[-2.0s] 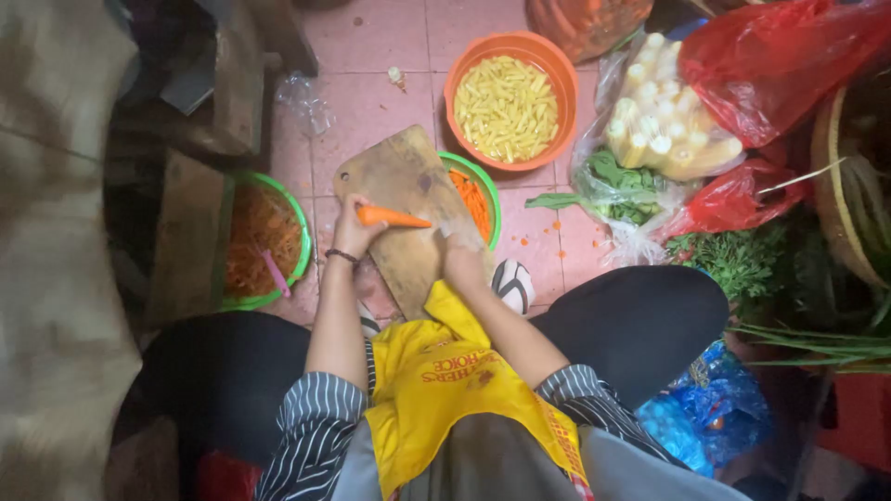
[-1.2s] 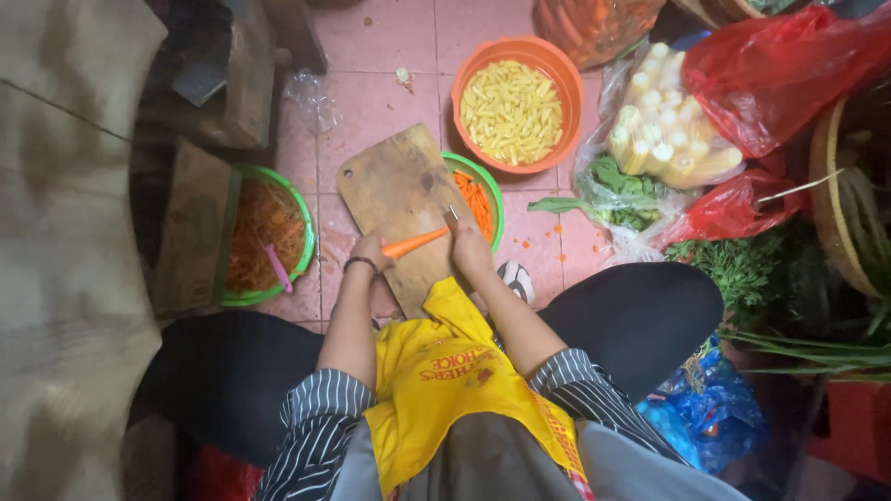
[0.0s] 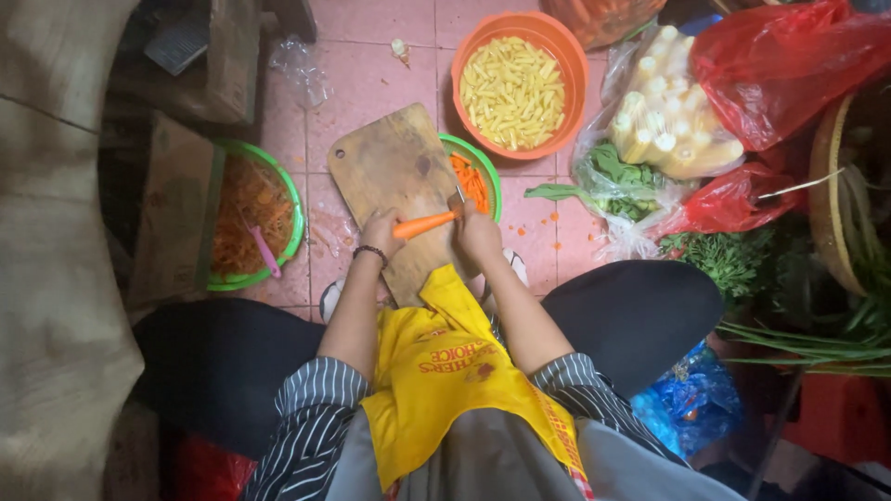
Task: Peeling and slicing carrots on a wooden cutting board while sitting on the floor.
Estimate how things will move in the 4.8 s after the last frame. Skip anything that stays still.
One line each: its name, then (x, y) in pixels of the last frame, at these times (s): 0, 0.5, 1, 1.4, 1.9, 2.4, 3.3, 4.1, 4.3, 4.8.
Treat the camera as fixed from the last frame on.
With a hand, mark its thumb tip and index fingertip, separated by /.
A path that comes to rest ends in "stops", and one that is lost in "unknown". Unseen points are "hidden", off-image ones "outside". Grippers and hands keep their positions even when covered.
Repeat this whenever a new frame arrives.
wooden cutting board: (401, 199) (401, 199) (401, 199) (401, 199) (401, 199) (401, 199) (401, 199) (388, 197) (398, 189) (410, 176)
metal crinkle cutter: (458, 198) (453, 199) (448, 195) (439, 198) (428, 205) (437, 199) (425, 208) (432, 207) (432, 207) (446, 196)
peeled carrot: (423, 224) (423, 222) (421, 218) (423, 223) (420, 223) (418, 221) (415, 232) (403, 213) (403, 213) (424, 199)
left hand: (402, 239)/(401, 222) (406, 233)/(405, 220) (403, 226)/(407, 211) (413, 222)/(426, 210) (415, 225)/(425, 216) (409, 233)/(413, 217) (418, 238)/(409, 221) (365, 223)/(320, 198) (372, 217)/(329, 187) (432, 206)/(424, 197)
right hand: (460, 214)/(469, 211) (462, 212)/(462, 206) (459, 212)/(463, 198) (446, 210)/(451, 205) (438, 213)/(439, 212) (444, 214)/(444, 207) (430, 214)/(445, 214) (538, 155)/(546, 150) (525, 167)/(523, 169) (452, 214)/(478, 199)

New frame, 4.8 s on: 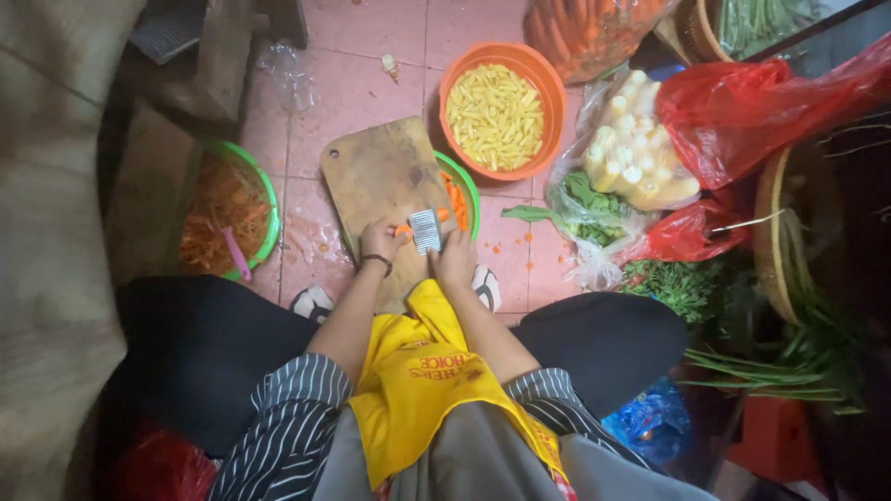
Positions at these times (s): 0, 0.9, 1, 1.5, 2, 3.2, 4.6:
metal crinkle cutter: (425, 231) (412, 227) (412, 230) (416, 228) (409, 233) (405, 235) (413, 237)
peeled carrot: (402, 231) (404, 239) (405, 242) (404, 240) (402, 242) (403, 245) (403, 250)
left hand: (408, 236)/(400, 227) (413, 240)/(404, 241) (414, 241)/(404, 241) (408, 241)/(402, 237) (407, 239)/(398, 238) (400, 246)/(397, 240) (405, 255)/(397, 241)
right hand: (429, 248)/(455, 235) (422, 246)/(425, 236) (420, 244)/(426, 236) (426, 249)/(430, 240) (423, 251)/(425, 245) (416, 260)/(421, 257) (416, 257)/(425, 257)

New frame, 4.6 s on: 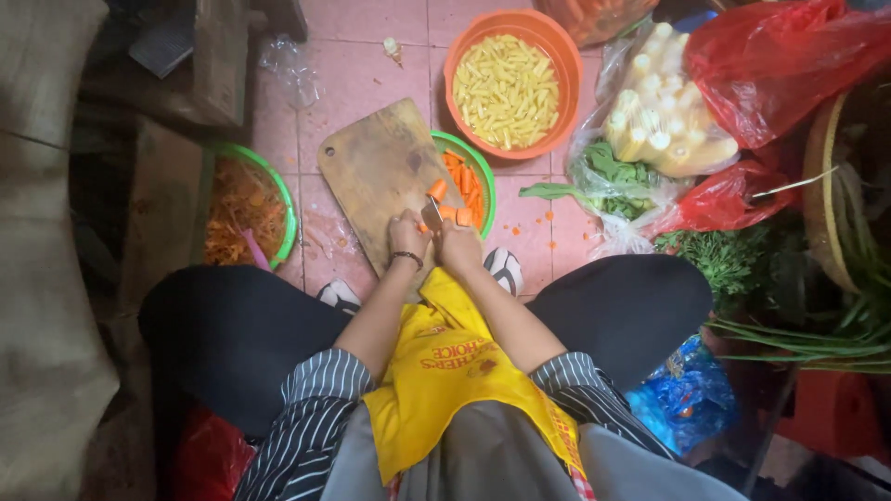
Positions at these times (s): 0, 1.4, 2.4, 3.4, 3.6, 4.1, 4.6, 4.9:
metal crinkle cutter: (432, 213) (424, 216) (467, 190) (466, 176) (448, 181) (434, 189) (433, 202) (432, 199)
left hand: (426, 233)/(417, 219) (420, 226)/(416, 221) (445, 216)/(451, 196) (436, 187)/(432, 178) (431, 190)/(424, 189) (428, 205)/(424, 203) (429, 213)/(425, 211) (427, 213)/(423, 209)
right hand: (437, 234)/(446, 233) (439, 237)/(441, 227) (471, 208)/(475, 205) (473, 195)/(475, 190) (462, 200)/(462, 194) (450, 211)/(451, 207) (446, 222)/(447, 219) (446, 222)/(446, 218)

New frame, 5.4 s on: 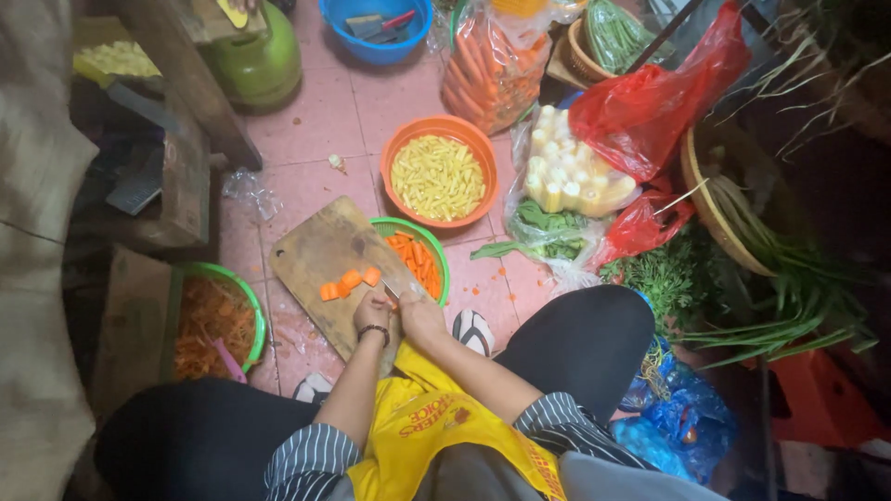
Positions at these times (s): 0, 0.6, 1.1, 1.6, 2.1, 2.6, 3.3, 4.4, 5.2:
metal crinkle cutter: (391, 295) (391, 290) (396, 290) (391, 291) (420, 285) (422, 303) hidden (398, 304) (404, 303)
left hand: (390, 303)/(386, 302) (388, 302)/(385, 297) (393, 301)/(391, 298) (390, 298)/(386, 297) (408, 303)/(397, 280) (416, 277)/(412, 266) (430, 266)/(431, 262) (396, 319)/(394, 315) (368, 288)/(376, 291)
right hand: (407, 309)/(408, 305) (406, 305)/(407, 304) (411, 305)/(412, 304) (403, 304)/(403, 304) (430, 294)/(433, 296) (434, 320)/(435, 319) (430, 335)/(428, 339) (414, 317)/(416, 315) (413, 318)/(419, 313)

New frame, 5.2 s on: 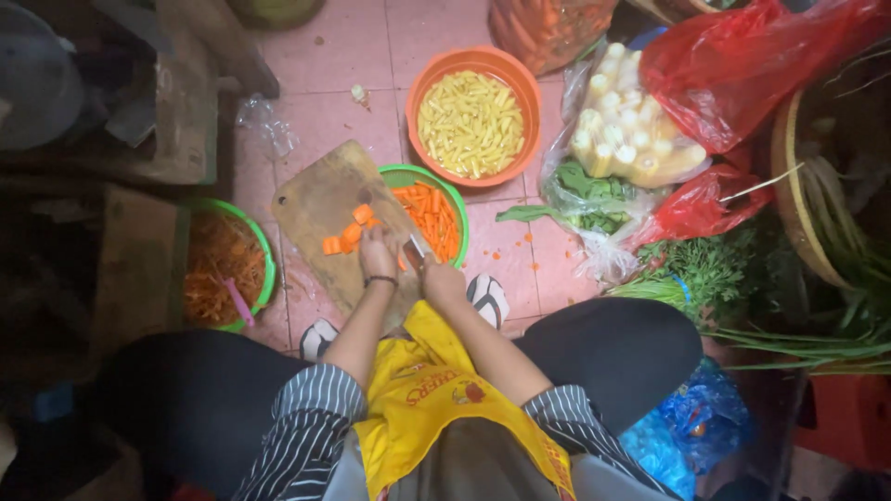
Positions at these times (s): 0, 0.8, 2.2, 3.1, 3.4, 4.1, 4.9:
metal crinkle cutter: (415, 250) (434, 257) (425, 239) (424, 247) (441, 241) (427, 241) (428, 243)
left hand: (380, 228)/(388, 232) (450, 202)/(444, 182) (422, 256)/(421, 251) (425, 251)/(426, 250) (424, 259)/(420, 255) (424, 256)/(420, 252) (423, 250)/(422, 251)
right hand: (422, 268)/(430, 263) (441, 268)/(443, 263) (432, 260)/(437, 254) (433, 266)/(436, 254) (442, 259)/(451, 253) (443, 261)/(445, 253) (435, 262)/(440, 250)

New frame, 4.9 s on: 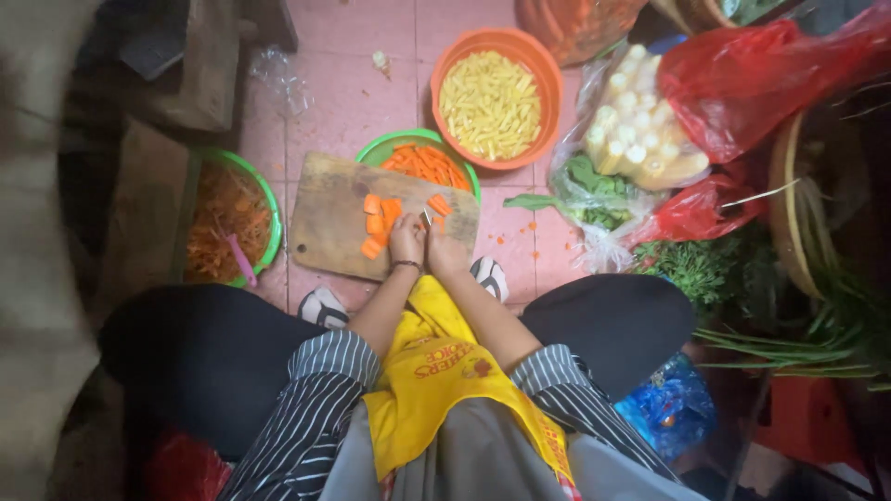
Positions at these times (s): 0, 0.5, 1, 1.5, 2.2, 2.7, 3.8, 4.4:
wooden cutting board: (383, 221) (386, 218) (404, 211) stops
metal crinkle cutter: (426, 218) (441, 213) (454, 208) (464, 202) (446, 214) (435, 218) (430, 225) (423, 221)
left hand: (419, 226)/(417, 227) (303, 206)/(269, 220) (356, 226)/(305, 198) (415, 242)/(403, 224) (424, 243)/(423, 227) (428, 237)/(429, 233) (423, 229)/(425, 226) (418, 220)/(422, 226)
right hand: (431, 238)/(437, 227) (440, 229)/(451, 224) (450, 221)/(461, 217) (461, 217)/(475, 194) (443, 227)/(452, 223) (440, 236)/(443, 228) (436, 231)/(439, 226) (429, 226)/(430, 228)

